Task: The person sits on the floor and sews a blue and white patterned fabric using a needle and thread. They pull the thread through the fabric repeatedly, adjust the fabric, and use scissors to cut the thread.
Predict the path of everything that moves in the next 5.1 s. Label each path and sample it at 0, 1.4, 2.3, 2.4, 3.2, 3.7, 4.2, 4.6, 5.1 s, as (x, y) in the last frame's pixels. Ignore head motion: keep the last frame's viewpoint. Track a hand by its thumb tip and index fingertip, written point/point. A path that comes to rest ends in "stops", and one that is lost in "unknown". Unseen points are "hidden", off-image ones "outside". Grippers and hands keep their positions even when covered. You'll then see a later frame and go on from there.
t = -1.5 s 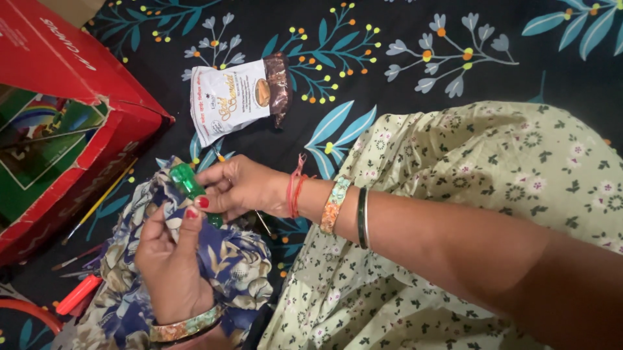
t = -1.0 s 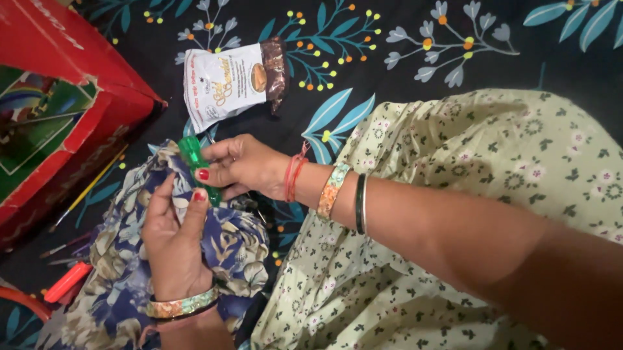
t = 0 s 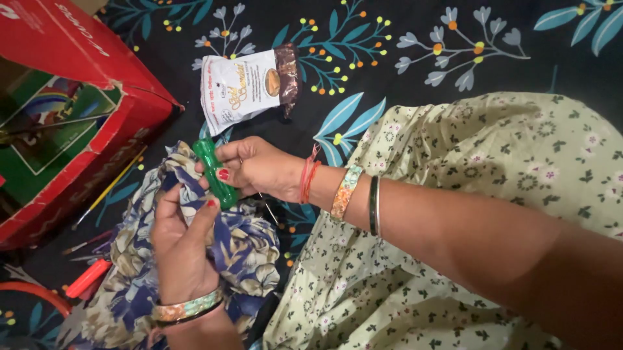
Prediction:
green screwdriver handle: (215, 174) (203, 178) (203, 177) (203, 175) (204, 157) (200, 199) (206, 195) hidden hidden
blue and white floral cloth: (229, 248) (227, 248) (226, 251) (227, 253) (150, 274) (148, 287) (190, 244) (162, 261) (203, 255)
left hand: (213, 206)/(194, 183) (198, 205)/(177, 183) (202, 207)/(185, 191) (205, 207)/(187, 192) (192, 187)/(177, 186) (152, 214)/(181, 217) (103, 236)/(135, 203) (211, 179)/(203, 179) (184, 191)/(210, 204)
right hand: (219, 177)/(194, 168) (211, 182)/(193, 173) (212, 184)/(199, 174) (212, 184)/(201, 174) (211, 179)/(205, 168) (191, 209)/(192, 201) (215, 161)/(211, 184) (217, 159)/(221, 172) (202, 180)/(205, 181)

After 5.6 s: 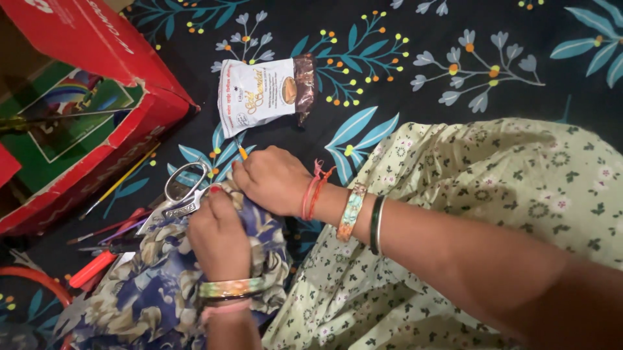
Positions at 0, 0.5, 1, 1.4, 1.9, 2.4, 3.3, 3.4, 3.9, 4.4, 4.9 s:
green screwdriver handle: hidden hidden (241, 159) (222, 169) (216, 198) (277, 147) stops
blue and white floral cloth: (175, 272) (180, 282) (220, 251) (217, 242) (228, 253) (218, 254) (203, 245) (204, 244) (220, 229) (223, 240) (208, 238)
yellow-sleeved screwdriver shaft: (243, 154) (243, 154) (243, 154) (243, 154) (243, 154) (243, 154) (213, 183) (212, 185) (206, 161) (186, 199) (196, 206)
left hand: (221, 194)/(233, 204) (225, 192)/(233, 203) (199, 206)/(218, 198) (145, 216)/(169, 198) (168, 202)/(187, 199) (168, 198)/(178, 198) (141, 216)/(168, 195) (146, 217)/(172, 197) (176, 192)/(182, 170) (184, 198)/(182, 185) (161, 209)/(164, 197)
right hand: (235, 166)/(258, 184) (241, 168)/(262, 179) (218, 169)/(223, 178) (224, 181)/(219, 164) (225, 208)/(212, 193) (254, 189)/(263, 177) (234, 194)/(224, 201) (224, 202)/(216, 207) (243, 214)/(245, 208) (266, 219)/(270, 221) (238, 209)/(231, 206)

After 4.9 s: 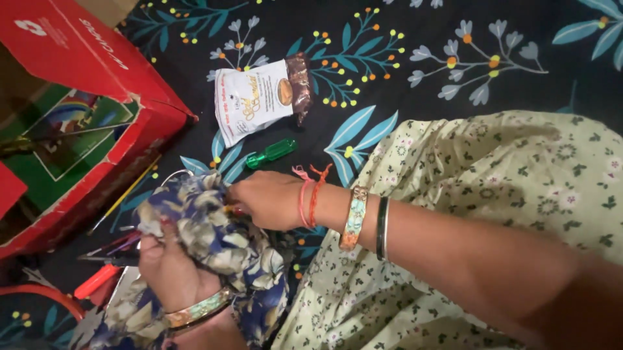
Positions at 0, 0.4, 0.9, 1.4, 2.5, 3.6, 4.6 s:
blue and white floral cloth: (214, 243) (216, 244) (206, 254) (227, 243) (236, 250) (237, 258) (194, 266)
yellow-sleeved screwdriver shaft: (200, 212) (208, 206) (220, 198) hidden (204, 200) hidden (228, 156)
left hand: (166, 217)/(168, 204) (169, 214)/(168, 199) (176, 237)/(168, 214) (191, 203)/(190, 192) (202, 201)/(202, 192) (191, 209)/(209, 203) (249, 197)/(247, 186)
right hand: (242, 212)/(235, 209) (227, 210)/(239, 210) (231, 201)/(242, 206) (248, 201)/(229, 193) (249, 201)/(226, 190) (241, 205)/(246, 217) (227, 156)/(215, 167)

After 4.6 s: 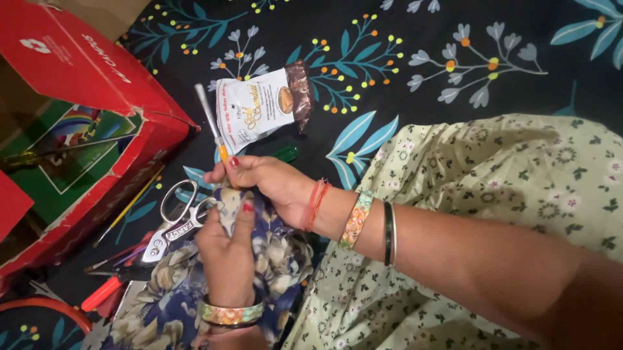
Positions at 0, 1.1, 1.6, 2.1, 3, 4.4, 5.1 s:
green screwdriver handle: (282, 156) (282, 156) (282, 156) (282, 156) hidden (245, 174) (244, 178)
blue and white floral cloth: (195, 277) (257, 263) (255, 265) (220, 259) (228, 272) stops
yellow-sleeved screwdriver shaft: (228, 165) (239, 166) (239, 170) (279, 98) (248, 146) (137, 244) (140, 239)
left hand: (249, 206)/(247, 195) (244, 208)/(233, 209) (243, 205)/(233, 215) (177, 233)/(164, 243) (214, 220)/(214, 212) (110, 251)/(130, 232) (115, 244)/(130, 228)
right hand: (227, 165)/(214, 177) (224, 161)/(236, 173) (228, 165)/(230, 172) (271, 89)/(264, 95) (247, 134)/(243, 148) (248, 182)/(230, 169) (256, 180)/(236, 173)

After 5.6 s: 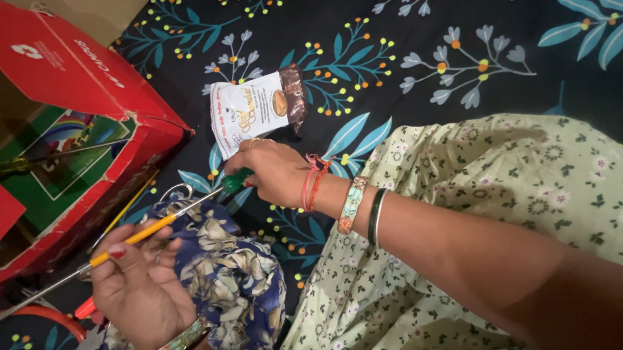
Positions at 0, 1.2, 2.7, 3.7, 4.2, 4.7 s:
green screwdriver handle: (237, 180) (235, 187) (228, 198) (228, 204) (228, 199) (231, 204)
yellow-sleeved screwdriver shaft: (133, 239) (153, 231) (144, 237) (170, 221) (184, 202) (187, 203)
left hand: (115, 243)/(128, 228) (140, 227)/(155, 225) (138, 228)/(146, 232) (169, 210)/(174, 218) (194, 203)/(191, 196) (196, 204)/(188, 204)
right hand: (251, 184)/(230, 176) (245, 191)/(231, 183) (240, 196)/(221, 190) (236, 211)/(218, 199) (231, 214)/(213, 191) (234, 219)/(226, 203)

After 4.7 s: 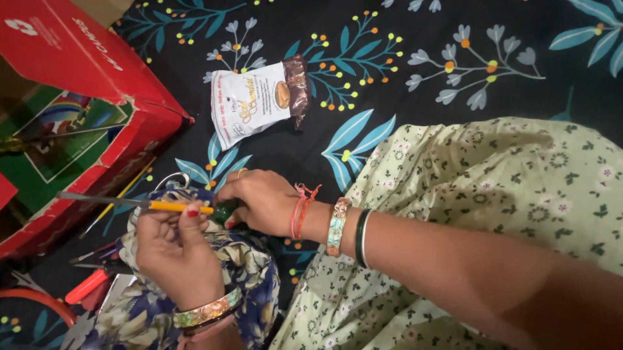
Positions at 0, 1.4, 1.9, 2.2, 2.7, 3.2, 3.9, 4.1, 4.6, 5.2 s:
yellow-sleeved screwdriver shaft: (180, 207) (187, 213) (181, 215) (183, 213) (180, 215) (181, 221) (183, 225) (182, 218) (167, 224) (165, 222)
left hand: (190, 208)/(182, 207) (198, 215)/(188, 210) (193, 217)/(187, 214) (197, 213)/(193, 213) (190, 212)/(188, 210) (182, 211)/(186, 210) (188, 215)/(193, 215) (179, 218)/(186, 215) (153, 220)/(172, 216) (153, 213)/(178, 212)
right hand: (228, 225)/(220, 208) (222, 233)/(212, 209) (213, 218)/(206, 206) (215, 229)/(209, 212) (217, 231)/(210, 211) (207, 216)/(201, 203) (207, 218)/(183, 206) (211, 221)/(197, 199) (229, 228)/(219, 208) (227, 228)/(225, 219)

